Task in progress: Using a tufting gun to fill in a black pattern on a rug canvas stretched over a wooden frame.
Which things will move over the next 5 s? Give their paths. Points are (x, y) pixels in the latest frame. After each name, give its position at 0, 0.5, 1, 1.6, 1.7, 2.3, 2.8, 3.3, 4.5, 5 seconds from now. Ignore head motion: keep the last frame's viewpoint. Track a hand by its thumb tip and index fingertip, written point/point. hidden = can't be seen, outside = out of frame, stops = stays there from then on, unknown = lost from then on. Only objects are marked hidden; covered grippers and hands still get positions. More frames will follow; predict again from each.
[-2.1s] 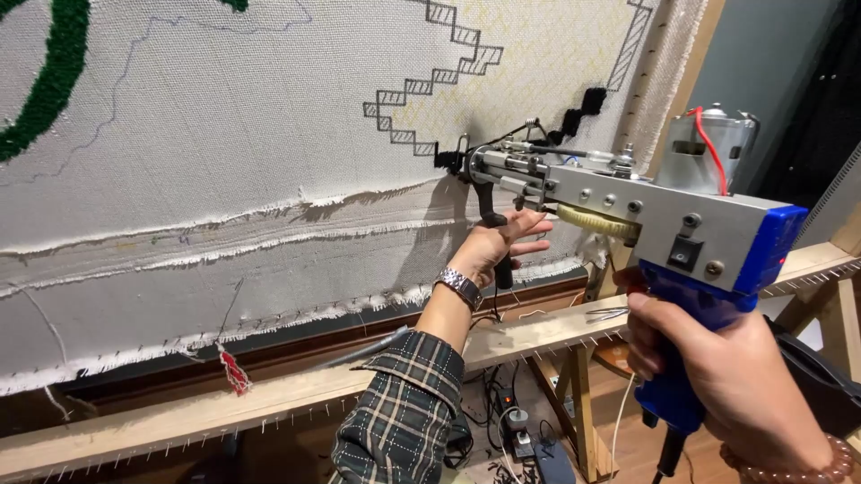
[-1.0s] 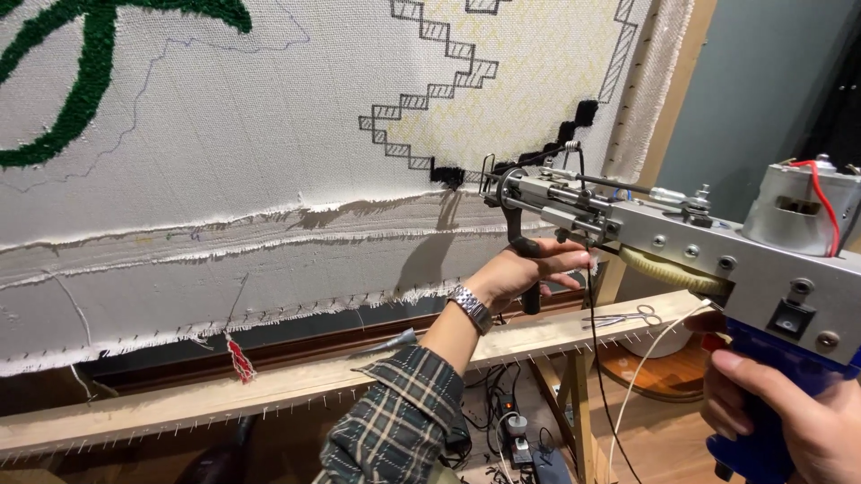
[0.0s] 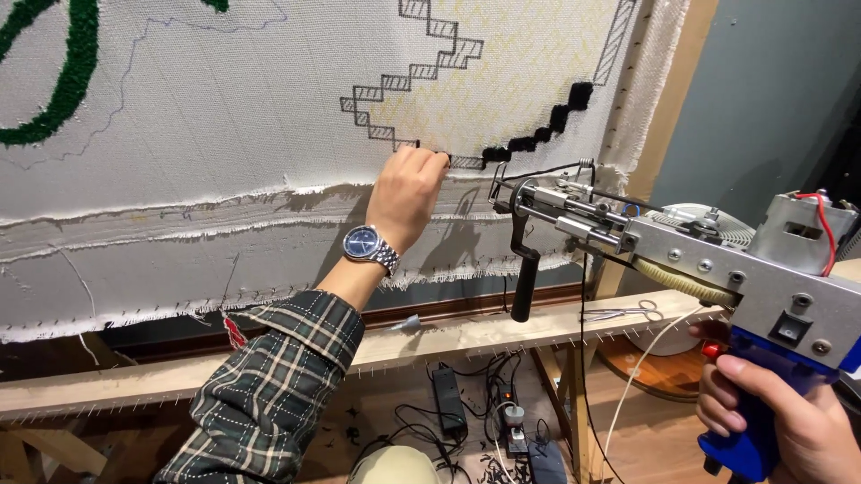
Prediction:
blue and silver tufting gun: (713, 269) (730, 275) (729, 274) (729, 279) (726, 278) (710, 280) (706, 281) (705, 283) (683, 293) (667, 284)
left hand: (440, 166)/(445, 166) (436, 182)/(428, 163) (434, 177)/(429, 174) (434, 168)/(429, 170) (434, 178)/(429, 174) (433, 164)/(429, 168) (433, 176)/(428, 159) (427, 174)/(420, 164) (459, 216)/(441, 216) (497, 275)/(485, 245)
right hand: (724, 357)/(709, 364) (735, 362)/(737, 377) (735, 369)/(737, 380) (732, 371)/(723, 373) (733, 371)/(705, 356) (722, 377)/(710, 374) (722, 377)/(697, 361) (717, 379)/(724, 370) (697, 383)/(702, 389) (678, 377)/(685, 372)

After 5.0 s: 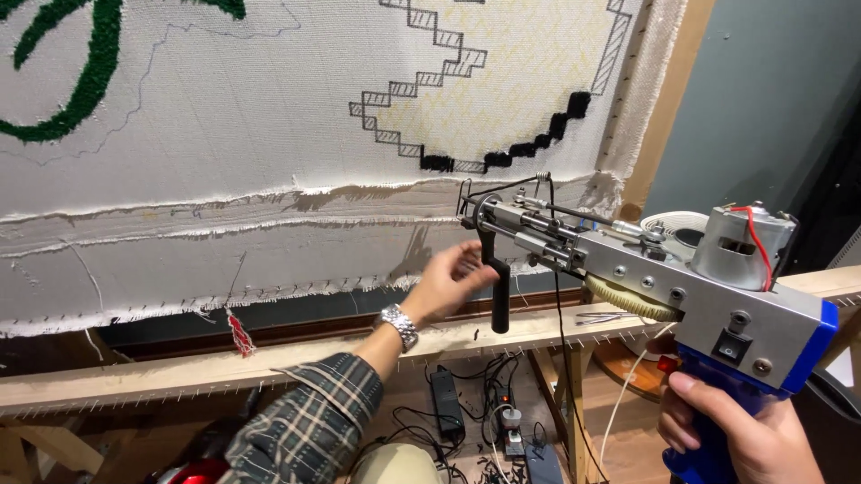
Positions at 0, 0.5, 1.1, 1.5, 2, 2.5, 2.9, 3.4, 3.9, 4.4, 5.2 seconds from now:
blue and silver tufting gun: (662, 285) (646, 284) (634, 264) (620, 251) (576, 234) (588, 228) (648, 256) (691, 278) (678, 312) (646, 307) (514, 260)
left hand: (498, 275)/(486, 247) (548, 273)/(548, 272) (533, 261)/(532, 263) (528, 255)/(525, 260) (515, 234)/(512, 239) (518, 225)/(472, 240) (538, 260)/(557, 251) (569, 273)/(584, 263) (558, 312)/(581, 322) (506, 309)/(492, 329) (444, 302)/(454, 307)
right hand: (672, 375)/(679, 370) (653, 371)/(646, 350) (634, 348)/(628, 328) (615, 336)/(608, 325) (560, 323)/(570, 307) (566, 307)/(567, 299) (649, 355)/(639, 343) (687, 380)/(658, 347) (703, 416)/(677, 384) (705, 366)/(697, 371) (455, 183)/(459, 170)

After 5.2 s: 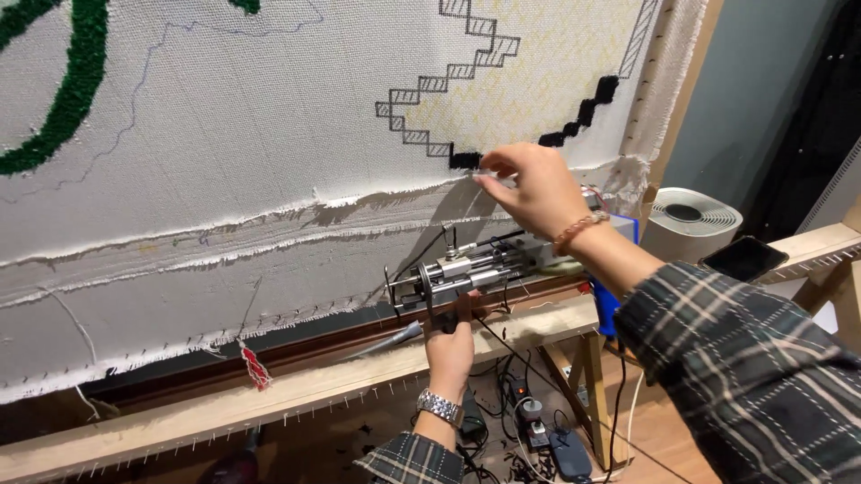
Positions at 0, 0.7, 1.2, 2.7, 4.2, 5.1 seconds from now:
blue and silver tufting gun: (538, 253) (544, 249) (533, 250) (648, 285) (519, 224) (573, 261)
left hand: (472, 303)/(479, 307) (465, 323)/(474, 317) (471, 305)/(480, 305) (516, 307)/(535, 307) (451, 292)/(462, 286) (471, 302)/(481, 297)
right hand: (479, 179)/(480, 165) (495, 195)/(492, 186) (473, 169)/(474, 168) (688, 346)/(678, 356) (826, 364)/(817, 371) (693, 371)/(685, 363)

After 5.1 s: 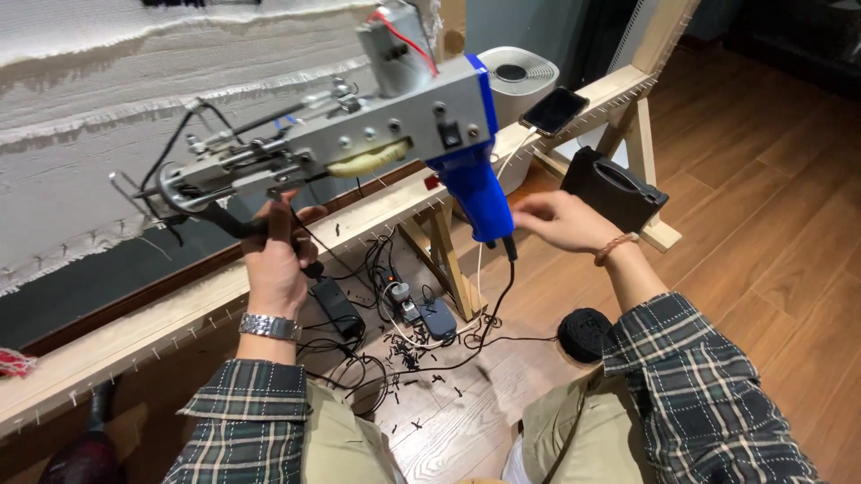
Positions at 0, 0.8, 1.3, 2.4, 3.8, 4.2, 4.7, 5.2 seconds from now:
blue and silver tufting gun: (383, 132) (469, 167) (467, 166) (466, 161) (488, 163) (477, 133) (477, 66) (460, 67)
left hand: (275, 202)/(290, 194) (354, 218)/(356, 211) (362, 228)/(364, 225) (361, 220)/(352, 236) (370, 208)/(350, 187) (364, 170)/(339, 152) (352, 111)/(355, 121) (350, 113)/(353, 118)
right hand: (506, 221)/(503, 215) (485, 212)/(486, 230) (482, 211)/(487, 226) (483, 215)/(494, 228) (502, 223)/(516, 230) (492, 216)/(497, 222) (488, 177)/(481, 170) (470, 168)/(481, 174)

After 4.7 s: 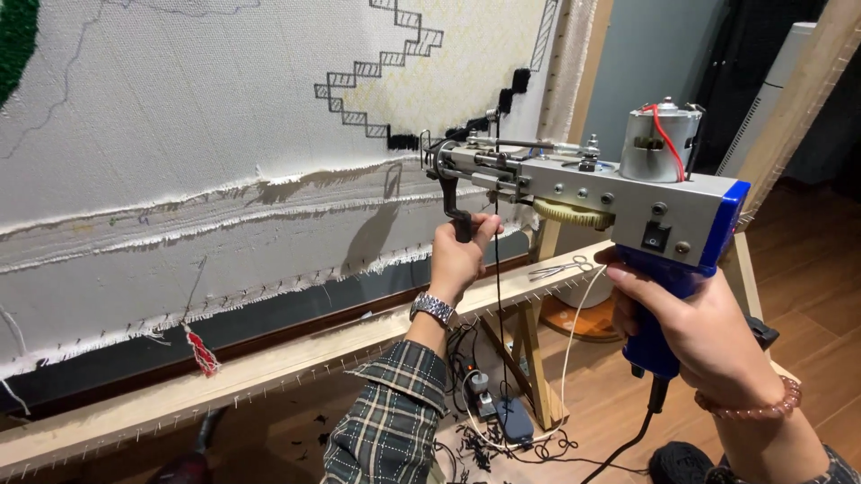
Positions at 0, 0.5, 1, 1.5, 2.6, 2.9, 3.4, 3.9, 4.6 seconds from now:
blue and silver tufting gun: (601, 198) (586, 197) (588, 199) (585, 197) (532, 194) (534, 190) (538, 181) (586, 198) (603, 217)
left hand: (495, 217)/(493, 224) (492, 219)/(490, 222) (492, 217)/(491, 219) (492, 217)/(488, 218) (474, 205)/(471, 209) (474, 204)/(467, 213) (475, 197)/(471, 204) (497, 209)/(480, 187) (507, 241)/(504, 241)
right hand: (611, 272)/(604, 267) (595, 265)/(602, 271) (597, 266)/(590, 264) (592, 264)/(595, 267) (535, 256)/(537, 272) (531, 250)/(541, 264) (532, 243)/(540, 261) (586, 264)/(593, 277) (604, 287)/(612, 298)

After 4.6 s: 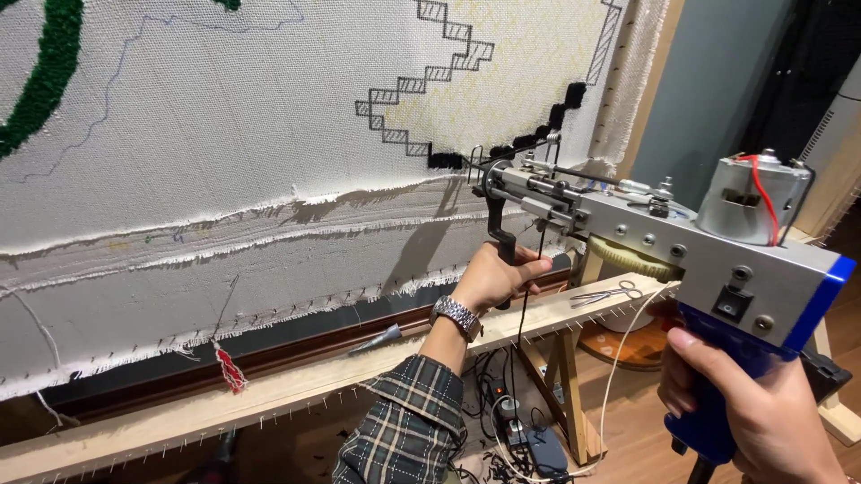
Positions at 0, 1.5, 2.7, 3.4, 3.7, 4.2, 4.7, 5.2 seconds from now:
blue and silver tufting gun: (666, 249) (590, 215) (631, 216) (677, 232) (683, 232) (691, 244) (656, 237) (640, 230)
left hand: (550, 267)/(546, 266) (523, 235)/(517, 235) (541, 235)/(524, 212) (565, 247)/(562, 244) (572, 249)/(576, 228) (566, 278)/(562, 276) (559, 264)/(552, 266) (553, 255)/(551, 252)
right hand: (670, 332)/(679, 346) (589, 293)/(589, 293) (633, 293)/(632, 306) (680, 320)/(671, 318) (689, 318)/(664, 312) (700, 328)/(679, 329) (668, 319)/(654, 316) (647, 308)/(640, 311)

